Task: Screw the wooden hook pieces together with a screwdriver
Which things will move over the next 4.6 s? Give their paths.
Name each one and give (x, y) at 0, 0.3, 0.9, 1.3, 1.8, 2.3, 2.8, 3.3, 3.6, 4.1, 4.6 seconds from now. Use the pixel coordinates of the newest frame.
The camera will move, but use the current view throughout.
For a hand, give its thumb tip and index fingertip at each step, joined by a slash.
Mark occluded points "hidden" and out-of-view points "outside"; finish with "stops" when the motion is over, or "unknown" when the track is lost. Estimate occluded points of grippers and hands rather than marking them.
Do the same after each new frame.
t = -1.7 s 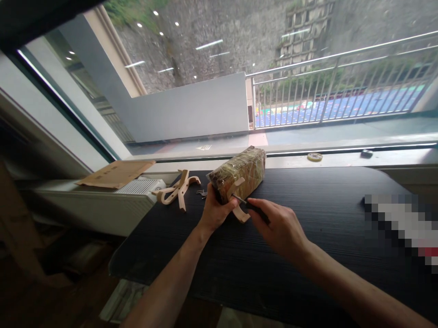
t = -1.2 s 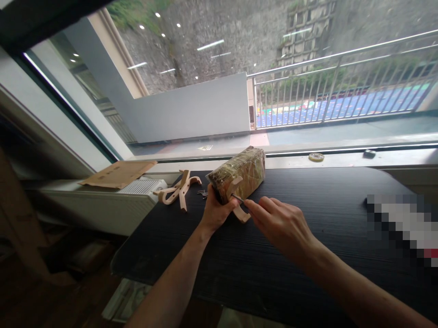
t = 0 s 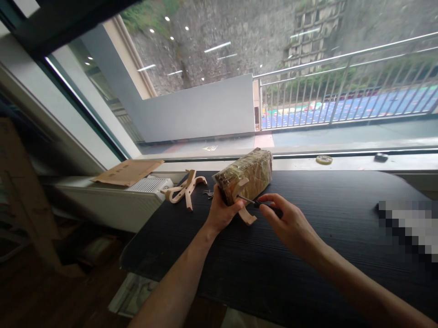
tape-wrapped brown block: (245, 175) (245, 175) (245, 174) (245, 175) (245, 175) (245, 176) (253, 181) (254, 182) (248, 178) stops
wooden hook piece: (240, 202) (240, 203) (240, 203) (239, 203) (239, 203) (235, 199) (232, 196) (233, 197) (238, 203) stops
right hand: (262, 208)/(259, 202) (263, 215)/(252, 206) (264, 214)/(258, 202) (263, 206)/(259, 204) (263, 217)/(253, 205) (265, 215)/(258, 203) (263, 218)/(256, 207) (259, 217)/(253, 208) (260, 219)/(254, 207) (264, 217)/(252, 204) (262, 204)/(252, 207)

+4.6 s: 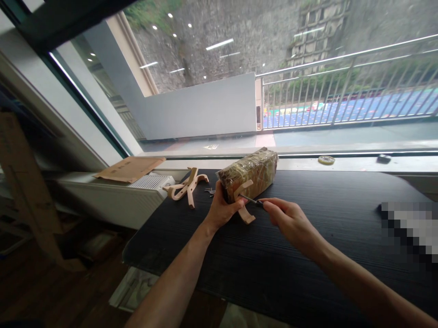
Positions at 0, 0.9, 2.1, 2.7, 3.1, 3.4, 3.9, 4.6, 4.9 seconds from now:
wooden hook piece: (240, 201) (243, 202) (239, 197) (240, 198) (240, 197) (240, 197) (236, 193) (240, 198) (240, 200)
right hand: (265, 202)/(255, 205) (262, 213)/(256, 199) (268, 212)/(262, 201) (263, 212)/(256, 203) (265, 212)/(256, 203) (266, 213)/(256, 208) stops

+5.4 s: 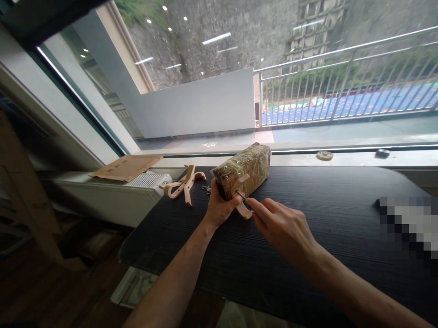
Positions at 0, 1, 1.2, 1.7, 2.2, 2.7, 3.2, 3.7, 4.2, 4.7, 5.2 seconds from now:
tape-wrapped brown block: (243, 170) (243, 170) (243, 170) (244, 170) (243, 170) (243, 171) (244, 170) (242, 170) (242, 170) (257, 180) (261, 186)
wooden hook piece: (237, 198) (239, 197) (238, 197) (239, 197) (239, 197) (238, 197) (239, 197) (238, 197) (238, 196) (242, 185) (254, 192)
black-handled screwdriver: (248, 201) (253, 202) (256, 198) (254, 202) (261, 198) (256, 202) (256, 204) (258, 200) (258, 199) (269, 194) (289, 191)
left hand: (241, 196)/(227, 182) (241, 195)/(227, 181) (243, 196)/(228, 180) (242, 196)/(228, 182) (243, 196)/(227, 181) (241, 197)/(226, 181) (242, 196)/(227, 181) (242, 196)/(226, 182) (242, 196)/(227, 181) (234, 181)/(232, 184) (245, 206)/(238, 186)
right hand: (258, 213)/(247, 199) (258, 209)/(252, 202) (260, 197)/(257, 203) (256, 210)/(250, 203) (267, 204)/(263, 194) (260, 201)/(257, 218) (259, 210)/(250, 200) (263, 208)/(259, 197) (262, 196)/(258, 211) (260, 216)/(262, 196) (276, 200)/(279, 201)

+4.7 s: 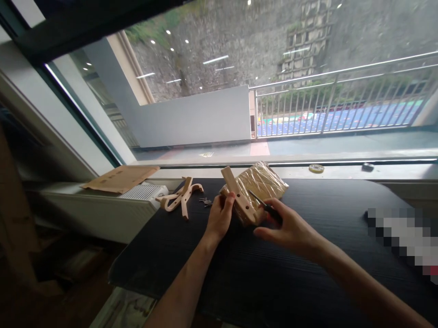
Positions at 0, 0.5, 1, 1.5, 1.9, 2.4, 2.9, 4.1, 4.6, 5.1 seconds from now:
tape-wrapped brown block: (255, 192) (258, 198) (257, 197) (258, 197) (258, 198) (258, 198) (258, 200) (254, 231) (264, 236) (264, 236)
wooden hook piece: (240, 198) (252, 205) (254, 205) (255, 206) (255, 206) (254, 206) (255, 207) (262, 188) (261, 193) (265, 198)
black-handled screwdriver: (266, 207) (286, 204) (289, 202) (290, 205) (291, 202) (289, 202) (286, 206) (314, 188) (296, 195) (291, 165)
left hand: (232, 194)/(231, 196) (243, 219)/(237, 198) (256, 224)/(250, 196) (256, 223)/(249, 196) (257, 223)/(251, 195) (257, 223)/(249, 195) (258, 223)/(250, 195) (259, 203)/(250, 185) (251, 192)/(242, 180) (255, 204)/(257, 199)
right hand: (259, 229)/(260, 209) (273, 213)/(276, 214) (274, 207)/(275, 207) (275, 212)/(279, 215) (276, 207)/(276, 208) (277, 206)/(278, 208) (277, 208)/(279, 210) (298, 191)/(291, 188) (280, 197)/(280, 186) (294, 169)/(283, 166)

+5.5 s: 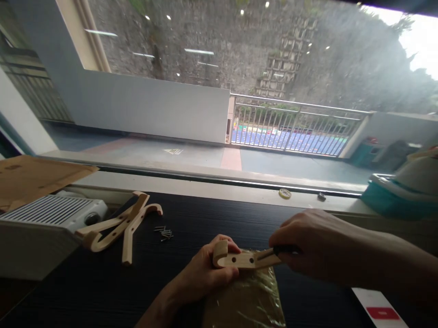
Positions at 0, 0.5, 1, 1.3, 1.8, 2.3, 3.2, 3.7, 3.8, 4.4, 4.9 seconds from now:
wooden hook piece: (248, 261) (246, 267) (240, 267) (249, 266) (249, 267) (237, 268) (249, 267) (246, 266) (248, 267) (241, 265) (241, 265)
black-handled screwdriver: (276, 251) (264, 258) (252, 258) (258, 247) (255, 259) (259, 256) (264, 248) (262, 260) (263, 255) (256, 260) (257, 258)
left hand: (234, 274)/(238, 256) (235, 283)/(239, 264) (236, 281)/(239, 262) (238, 281)/(239, 265) (242, 284)/(241, 261) (239, 281)/(240, 261) (236, 275)/(231, 240) (270, 319)/(263, 280) (272, 319)/(263, 281) (269, 326)/(266, 283) outside/(264, 286)
right hand: (289, 253)/(296, 265) (273, 260)/(282, 273) (269, 265)/(277, 278) (263, 263)/(260, 264) (264, 271)/(258, 256) (254, 263)/(253, 260) (259, 242)/(271, 249) (260, 250)/(257, 251) (260, 246)/(262, 245) (266, 256)/(271, 263) (271, 256)/(270, 265)

